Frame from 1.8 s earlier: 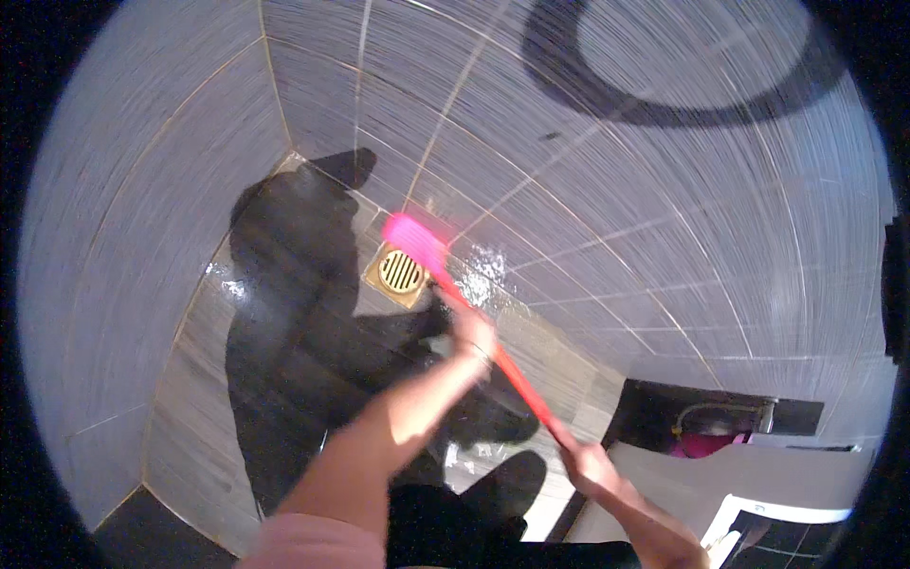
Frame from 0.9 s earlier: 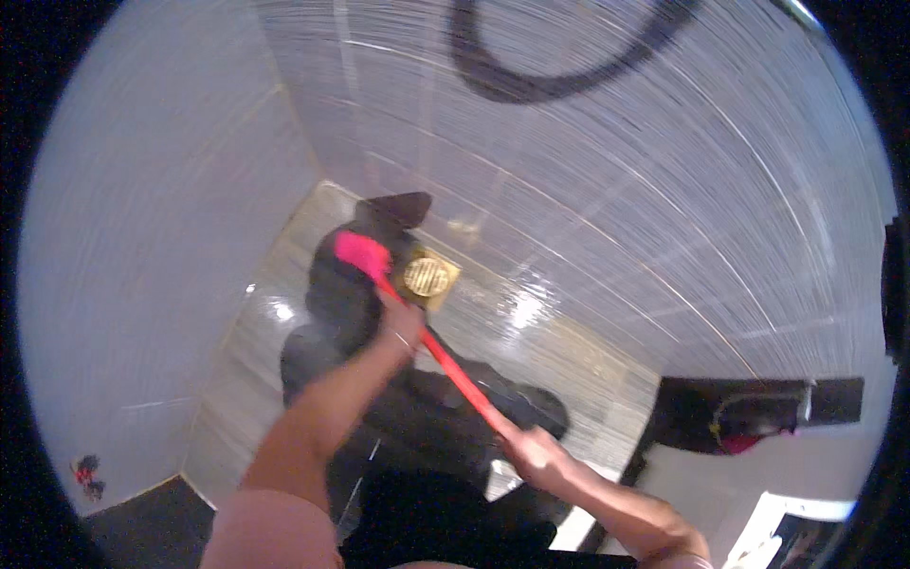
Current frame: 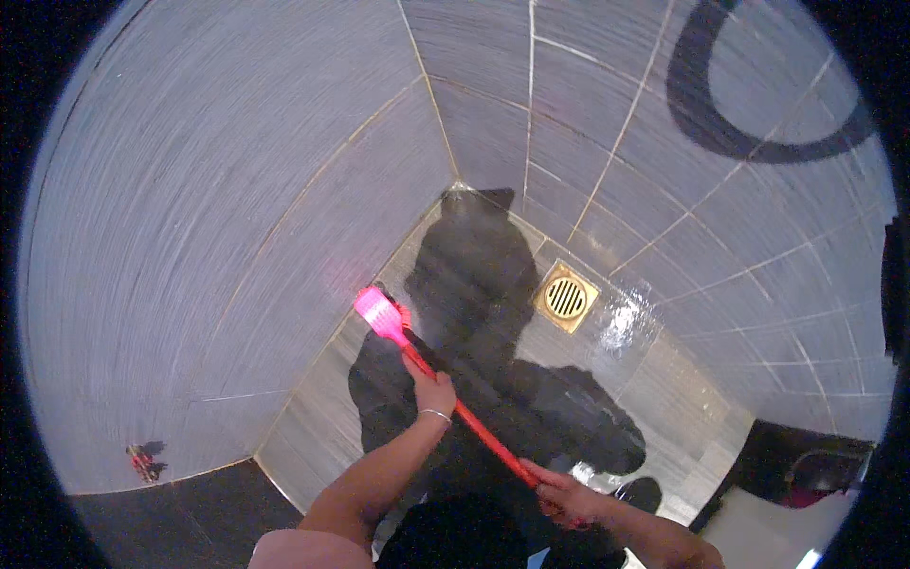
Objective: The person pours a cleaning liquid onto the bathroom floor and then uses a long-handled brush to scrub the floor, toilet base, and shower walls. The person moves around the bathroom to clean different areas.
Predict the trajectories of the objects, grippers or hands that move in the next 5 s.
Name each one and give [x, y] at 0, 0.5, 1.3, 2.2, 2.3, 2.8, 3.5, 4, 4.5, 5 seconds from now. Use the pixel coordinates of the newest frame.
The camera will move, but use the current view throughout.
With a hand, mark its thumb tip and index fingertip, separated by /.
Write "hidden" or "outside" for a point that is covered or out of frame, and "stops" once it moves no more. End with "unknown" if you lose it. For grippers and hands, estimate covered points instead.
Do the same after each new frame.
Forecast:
long-handled red and pink scrub brush: [458, 407] [453, 401] [369, 391] [343, 407] [365, 380] [383, 414] [310, 464] [294, 479] [336, 438] [357, 404]
left hand: [443, 364]/[403, 342] [429, 345]/[402, 330] [332, 385]/[339, 386] [329, 410]/[335, 410] [354, 383]/[358, 380] [361, 401]/[366, 402] [271, 444]/[284, 448] [253, 462]/[267, 465] [287, 411]/[304, 416] [288, 380]/[311, 385]
right hand: [533, 486]/[524, 457] [508, 473]/[498, 449] [451, 385]/[409, 378] [404, 398]/[369, 400] [428, 371]/[390, 371] [471, 442]/[445, 425] [381, 469]/[358, 452] [356, 489]/[336, 476] [437, 457]/[402, 445] [525, 411]/[481, 395]

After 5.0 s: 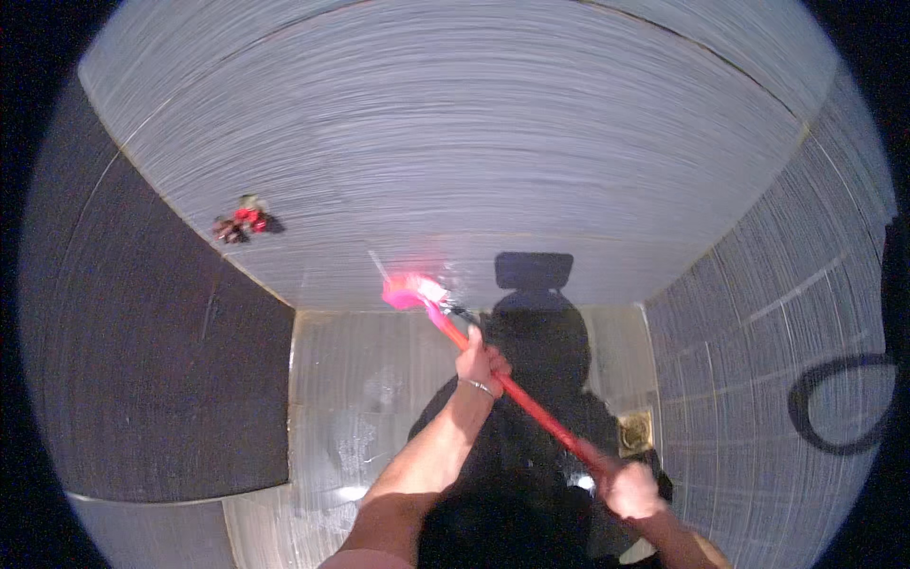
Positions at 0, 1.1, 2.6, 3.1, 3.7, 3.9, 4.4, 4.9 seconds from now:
long-handled red and pink scrub brush: [509, 388] [498, 364] [408, 356] [590, 307] [729, 239] [668, 198] [656, 190] [691, 221]
left hand: [465, 321]/[480, 342] [429, 286]/[446, 310] [396, 292]/[400, 300] [630, 274]/[614, 260] [594, 386]/[593, 407] [512, 398]/[505, 418] [490, 406]/[481, 423] [503, 373]/[487, 382]
right hand: [604, 480]/[590, 451] [616, 439]/[592, 410] [497, 470]/[496, 445] [532, 452]/[538, 423] [749, 257]/[723, 234] [700, 197]/[680, 177] [690, 198]/[668, 195] [710, 200]/[679, 195]

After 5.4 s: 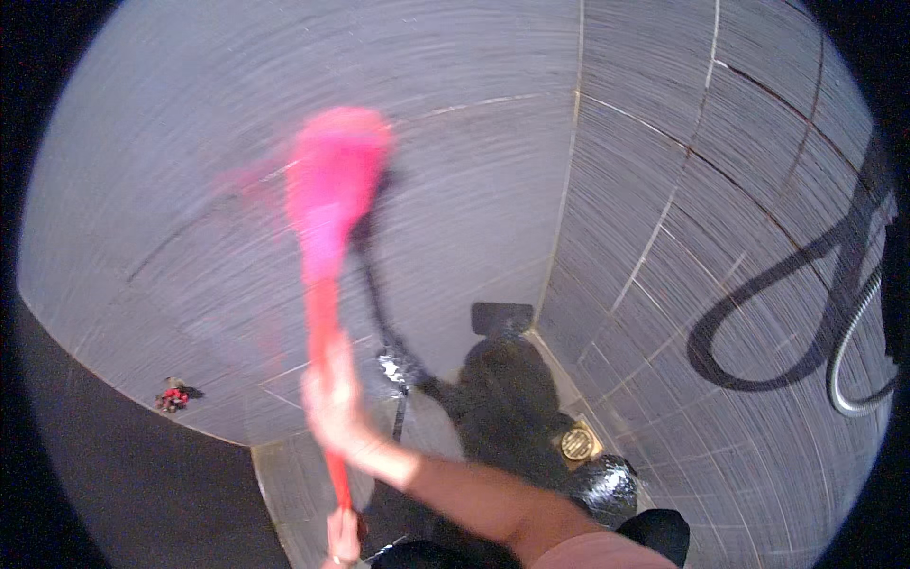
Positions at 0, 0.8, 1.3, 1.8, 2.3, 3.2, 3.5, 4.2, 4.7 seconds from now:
long-handled red and pink scrub brush: [324, 336] [474, 360] [399, 407] [443, 336] [538, 299] [616, 241] [596, 351] [587, 240] [683, 230]
left hand: [352, 507]/[357, 523] [417, 487]/[414, 496] [360, 546]/[360, 557] [376, 472]/[374, 482] [498, 445]/[507, 438] [505, 435]/[496, 462] [456, 455]/[449, 468] [453, 414]/[441, 435] [473, 410]/[457, 432]
right hand: [314, 366]/[338, 322] [458, 363]/[472, 342] [381, 414]/[388, 398] [423, 333]/[442, 311] [537, 281]/[541, 242] [587, 271]/[582, 227] [555, 349]/[547, 328] [550, 260]/[537, 226] [628, 246]/[606, 215]

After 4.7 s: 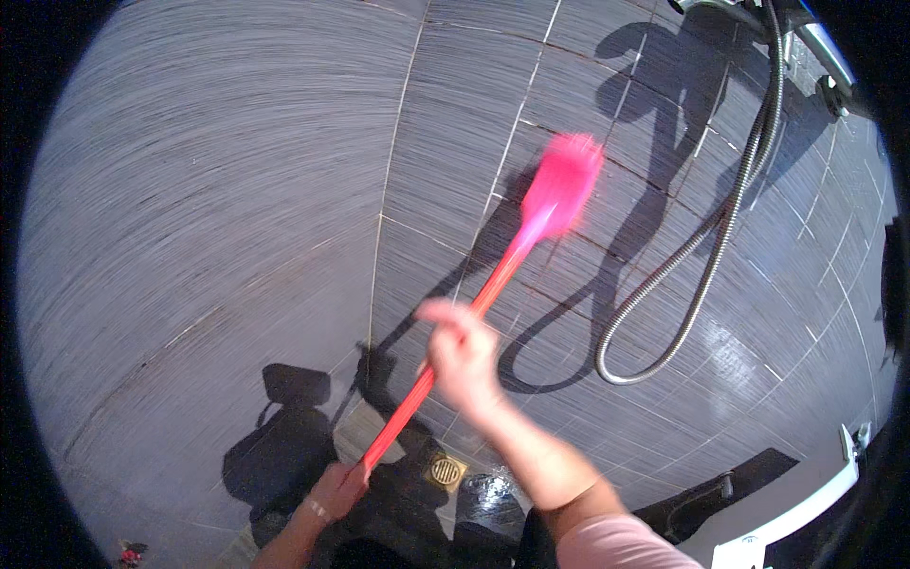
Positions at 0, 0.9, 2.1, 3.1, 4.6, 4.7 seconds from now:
long-handled red and pink scrub brush: [476, 310] [444, 365] [644, 409] [643, 427] [753, 391] [764, 371]
left hand: [368, 475]/[364, 495] [387, 541]/[392, 555] [676, 447]/[672, 444] [669, 444]/[662, 444] outside outside
right hand: [441, 339]/[423, 324] [427, 402]/[412, 391] [666, 473]/[662, 464] [676, 509]/[679, 471] [803, 443]/[794, 415] [810, 422]/[804, 391]

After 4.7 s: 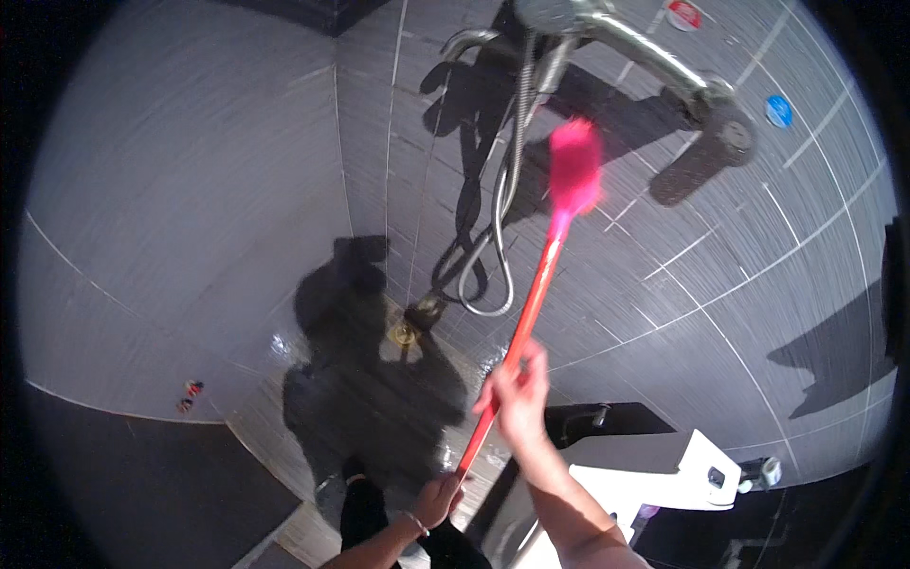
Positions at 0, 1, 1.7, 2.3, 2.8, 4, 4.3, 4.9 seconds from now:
long-handled red and pink scrub brush: [529, 316] [455, 346] [486, 370] [543, 397] [519, 414] [628, 406] [510, 410] [697, 250]
left hand: [456, 478]/[467, 489] [371, 473]/[376, 480] [421, 483]/[417, 491] [461, 505]/[453, 517] [449, 512]/[442, 520] [496, 473]/[475, 472] [433, 518]/[425, 506] [541, 428]/[529, 446]
right hand: [501, 363]/[512, 341] [417, 362]/[447, 340] [472, 379]/[485, 366] [528, 411]/[545, 395] [514, 422]/[525, 410] [611, 411]/[621, 403] [520, 423]/[525, 416] [711, 280]/[723, 253]

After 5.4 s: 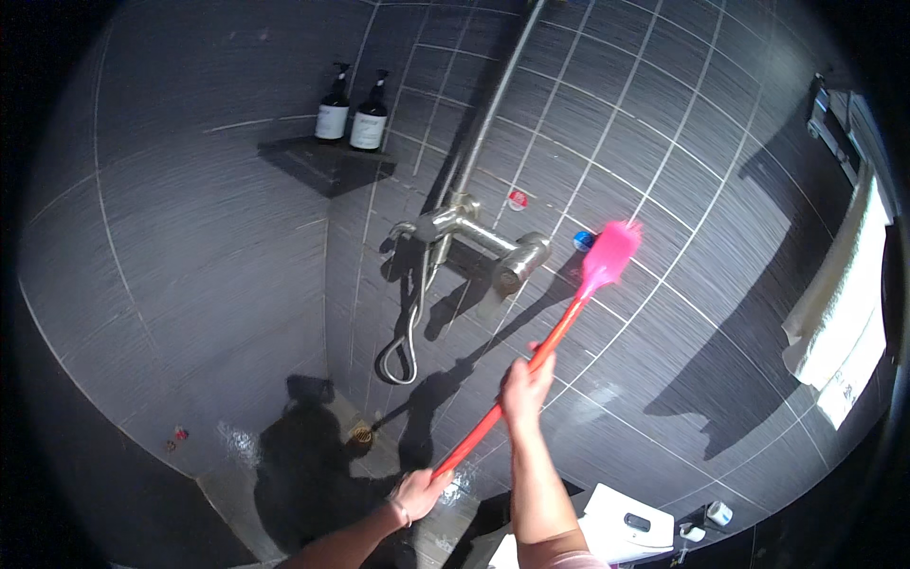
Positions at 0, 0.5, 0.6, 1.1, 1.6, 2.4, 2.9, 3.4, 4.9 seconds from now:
long-handled red and pink scrub brush: [537, 360] [364, 439] [337, 416] [375, 279] [370, 267] [366, 264] [354, 342] [362, 357] [338, 328]
left hand: [452, 473]/[440, 486] [312, 523]/[311, 528] [292, 508]/[292, 513] [286, 355]/[275, 369] [270, 343]/[260, 349] [264, 350]/[261, 356] [287, 420]/[282, 429] [285, 438]/[281, 449] [321, 421]/[318, 443]
right hand: [518, 365]/[531, 347] [344, 444]/[354, 435] [304, 420]/[315, 412] [353, 280]/[366, 269] [340, 256]/[355, 247] [333, 259]/[348, 249] [335, 339]/[344, 328] [337, 350]/[346, 341] [331, 326]/[337, 314]

